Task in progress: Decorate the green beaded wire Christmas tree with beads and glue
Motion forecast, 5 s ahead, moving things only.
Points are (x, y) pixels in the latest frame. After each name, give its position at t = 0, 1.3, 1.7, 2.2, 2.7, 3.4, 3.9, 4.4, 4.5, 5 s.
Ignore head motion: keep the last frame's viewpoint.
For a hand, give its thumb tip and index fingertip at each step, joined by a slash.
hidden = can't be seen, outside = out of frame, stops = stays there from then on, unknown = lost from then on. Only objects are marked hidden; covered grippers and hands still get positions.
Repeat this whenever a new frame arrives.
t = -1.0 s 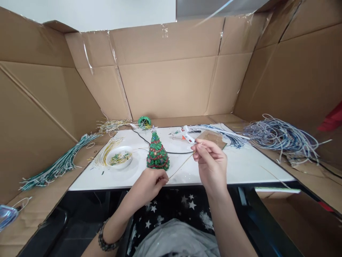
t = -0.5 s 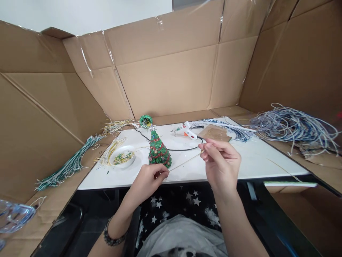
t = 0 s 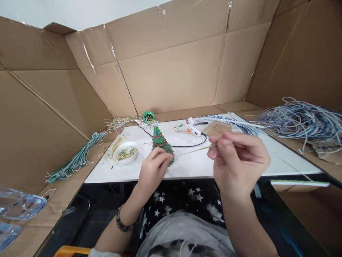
green decorated miniature Christmas tree: (160, 143) (160, 143) (160, 143) (160, 143) (160, 143) (160, 143) (160, 143) (163, 148) (162, 144) (163, 130)
thin yellow wire: (191, 151) (180, 155) (181, 154) (178, 146) (170, 141) (163, 143) (165, 135) (163, 130) (163, 123) (169, 108)
left hand: (170, 158)/(173, 158) (162, 145)/(165, 143) (163, 146)/(167, 143) (163, 144)/(164, 143) (158, 148)/(161, 146) (162, 145)/(162, 141) (162, 142)/(165, 140) (160, 138)/(163, 139) (160, 134)/(162, 136) (155, 126)/(154, 116)
right hand: (220, 141)/(228, 139) (199, 162)/(205, 157) (202, 158)/(209, 155) (198, 151)/(201, 146) (184, 141)/(183, 137) (170, 141)/(166, 140) (168, 139)/(167, 122) (157, 159)/(157, 141) (155, 156)/(157, 137) (154, 140)/(160, 125)

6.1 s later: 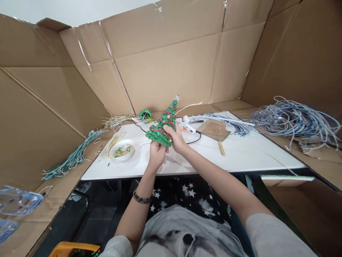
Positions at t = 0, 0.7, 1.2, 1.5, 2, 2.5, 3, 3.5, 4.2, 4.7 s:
green decorated miniature Christmas tree: (164, 126) (163, 127) (172, 127) (167, 126) (162, 128) (160, 131) (163, 129) (162, 131) stops
thin yellow wire: (187, 106) (185, 108) (183, 112) (181, 115) (184, 109) (182, 112) (179, 113) hidden hidden hidden
left hand: (169, 139)/(168, 146) (165, 142)/(165, 150) (166, 150)/(173, 143) (173, 143)/(178, 133) (166, 141)/(171, 127) (163, 146)/(164, 143) (157, 143)/(156, 145) (161, 150)/(159, 150) (157, 146)/(159, 146) (157, 143)/(159, 141)
right hand: (163, 126)/(165, 119) (164, 127)/(164, 121) (180, 114)/(167, 121) (178, 115)/(165, 119) (167, 126)/(159, 122) (160, 134)/(161, 122) (160, 132)/(164, 120) (158, 134)/(162, 122) (162, 129)/(162, 123) (166, 124)/(160, 126)

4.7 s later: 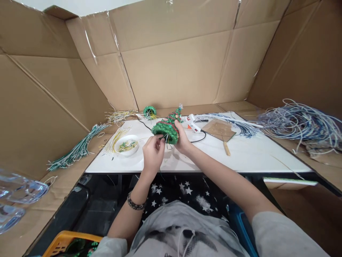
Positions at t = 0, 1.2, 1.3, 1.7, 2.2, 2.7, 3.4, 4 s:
green decorated miniature Christmas tree: (168, 128) (171, 127) (169, 127) (166, 127) (164, 130) (163, 130) stops
left hand: (163, 139)/(164, 137) (173, 137)/(179, 133) (171, 136)/(180, 133) (167, 137)/(174, 132) (165, 143)/(168, 137) (161, 143)/(158, 145) (149, 140)/(159, 145) (152, 144)/(161, 149)

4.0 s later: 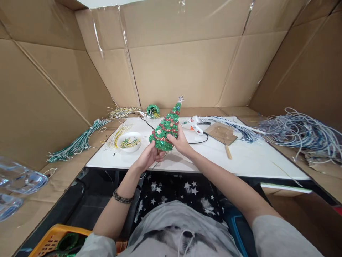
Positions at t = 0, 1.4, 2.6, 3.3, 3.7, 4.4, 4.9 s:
green decorated miniature Christmas tree: (166, 131) (162, 134) (162, 136) stops
thin yellow wire: hidden (173, 129) (180, 127) (183, 128) (186, 127) (193, 125) (194, 133)
left hand: (157, 142)/(164, 147) (147, 134)/(150, 148) (144, 138)/(154, 136) (142, 138)/(153, 133) stops
right hand: (167, 134)/(168, 119) (175, 128)/(174, 124) (185, 127)/(183, 128) (176, 128)/(176, 129) (178, 127)/(178, 129) (188, 123)/(188, 126) (176, 130)/(177, 132)

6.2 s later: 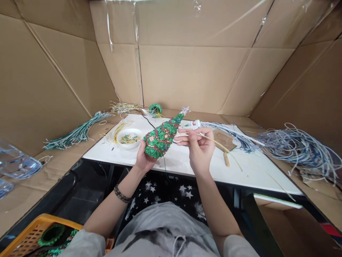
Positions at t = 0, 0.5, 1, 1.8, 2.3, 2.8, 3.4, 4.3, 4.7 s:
thin yellow wire: (213, 141) (217, 142) (216, 145) (208, 148) (208, 149) (212, 162) (209, 174) (206, 169) (208, 163)
right hand: (190, 130)/(195, 133) (189, 133)/(190, 136) (186, 134)/(187, 137) (186, 136)/(181, 138) (182, 137)/(181, 136) (182, 137)/(178, 138) (181, 141)/(177, 142) (176, 139)/(174, 142) (176, 141)/(174, 139)

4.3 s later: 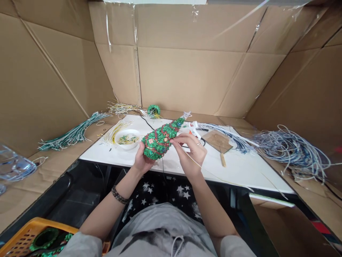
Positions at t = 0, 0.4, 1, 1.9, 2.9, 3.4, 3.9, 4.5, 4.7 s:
thin yellow wire: (204, 169) (206, 163) (193, 172) (196, 158) (197, 154) (195, 152) (192, 153) (189, 155) (184, 150)
right hand: (175, 140)/(173, 143) (175, 141)/(172, 140) (175, 143)/(170, 145) (172, 140)/(176, 144) (174, 143)/(176, 144) (176, 144)/(178, 143) (177, 146)/(180, 144) (181, 151)/(187, 148) (178, 149)/(179, 149)

